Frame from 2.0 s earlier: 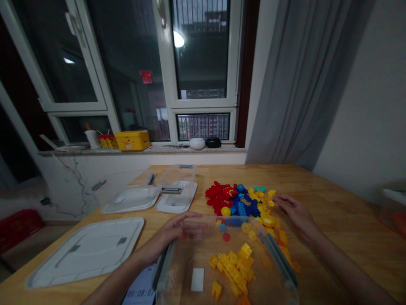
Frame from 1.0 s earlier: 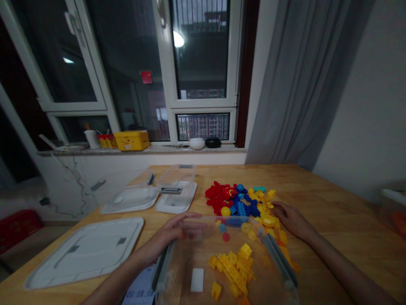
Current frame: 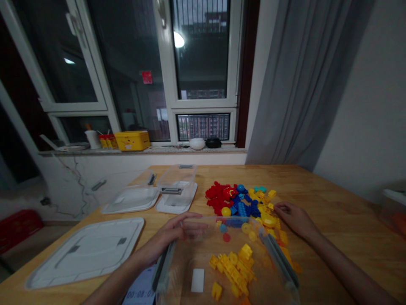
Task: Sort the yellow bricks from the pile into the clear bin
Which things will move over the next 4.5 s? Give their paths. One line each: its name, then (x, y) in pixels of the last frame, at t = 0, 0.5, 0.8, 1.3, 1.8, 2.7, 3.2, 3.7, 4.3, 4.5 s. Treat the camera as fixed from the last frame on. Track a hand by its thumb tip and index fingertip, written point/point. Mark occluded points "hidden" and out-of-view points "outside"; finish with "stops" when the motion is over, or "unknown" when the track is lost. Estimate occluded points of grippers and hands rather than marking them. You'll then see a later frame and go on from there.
round yellow brick: (270, 207) (262, 198) (256, 208) (235, 274) stops
yellow oval ring piece: (269, 221) (269, 221) hidden hidden hidden hidden hidden hidden (251, 212) (252, 214)
right hand: (275, 207)/(274, 209) (269, 201)/(267, 201) (262, 209)/(258, 209) (258, 219)/(257, 223) (253, 221)/(253, 222) unknown

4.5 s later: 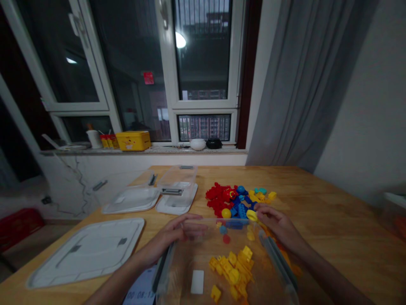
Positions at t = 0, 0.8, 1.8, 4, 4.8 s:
yellow oval ring piece: (252, 215) (250, 238) (260, 286) stops
right hand: (257, 214)/(255, 217) (254, 232)/(252, 235) (252, 219)/(247, 219) unknown

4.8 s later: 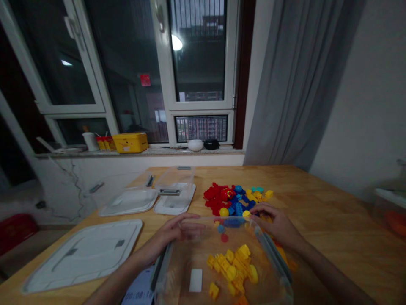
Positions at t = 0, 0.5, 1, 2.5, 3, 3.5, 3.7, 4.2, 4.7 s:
square yellow brick: (247, 215) (254, 224) (241, 250) (241, 250) (241, 250) (241, 250) (241, 250) hidden hidden
large yellow toy with handle: hidden hidden hidden (267, 213) (255, 199) (240, 223) (241, 223) (239, 254) (239, 254)
right hand: (251, 216)/(251, 215) (259, 223)/(254, 220) (261, 211)/(255, 207) (265, 217)/(264, 208) (261, 206)/(258, 197) (251, 234)/(245, 217) (250, 235)/(244, 217) (257, 215)/(250, 209) (277, 197)/(275, 197)

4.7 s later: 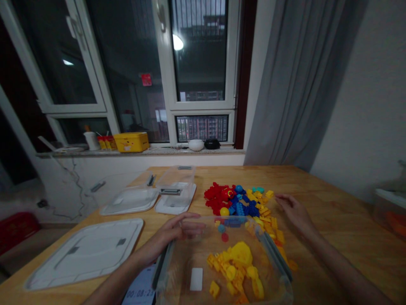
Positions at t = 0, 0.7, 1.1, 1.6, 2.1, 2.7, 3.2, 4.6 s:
yellow rectangular brick: hidden hidden (263, 209) (263, 207) (263, 207) (262, 207) (263, 206) (244, 230)
right hand: (277, 197)/(275, 197) (266, 211)/(266, 211) (266, 208)/(267, 207) (266, 207)/(267, 205) (266, 208)/(265, 203) (267, 208)/(265, 205) (267, 208)/(266, 205) (248, 226)/(242, 223)

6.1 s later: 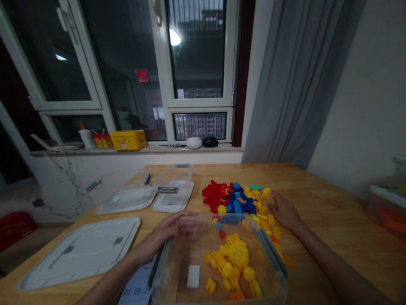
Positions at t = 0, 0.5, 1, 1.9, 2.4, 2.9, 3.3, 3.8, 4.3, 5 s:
long yellow studded brick: (266, 191) (266, 191) (268, 191) (272, 196) (255, 191) (239, 220) (239, 222) (238, 222) (186, 275) (186, 275)

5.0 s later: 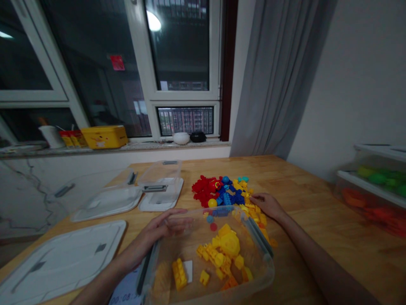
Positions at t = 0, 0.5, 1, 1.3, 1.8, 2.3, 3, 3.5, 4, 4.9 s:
small yellow brick: (250, 194) (249, 191) (237, 199) (232, 216) (233, 227) stops
small yellow brick: hidden hidden hidden hidden hidden hidden (246, 196) (245, 197) (245, 195) (232, 210)
right hand: (250, 198)/(250, 199) (252, 189)/(252, 188) (239, 198)/(235, 195) (236, 214)/(230, 210) (237, 200)/(233, 197) (253, 188)/(252, 191) (246, 198)/(243, 194) (246, 199)/(245, 198) (245, 192)/(246, 192) (235, 208)/(234, 208)

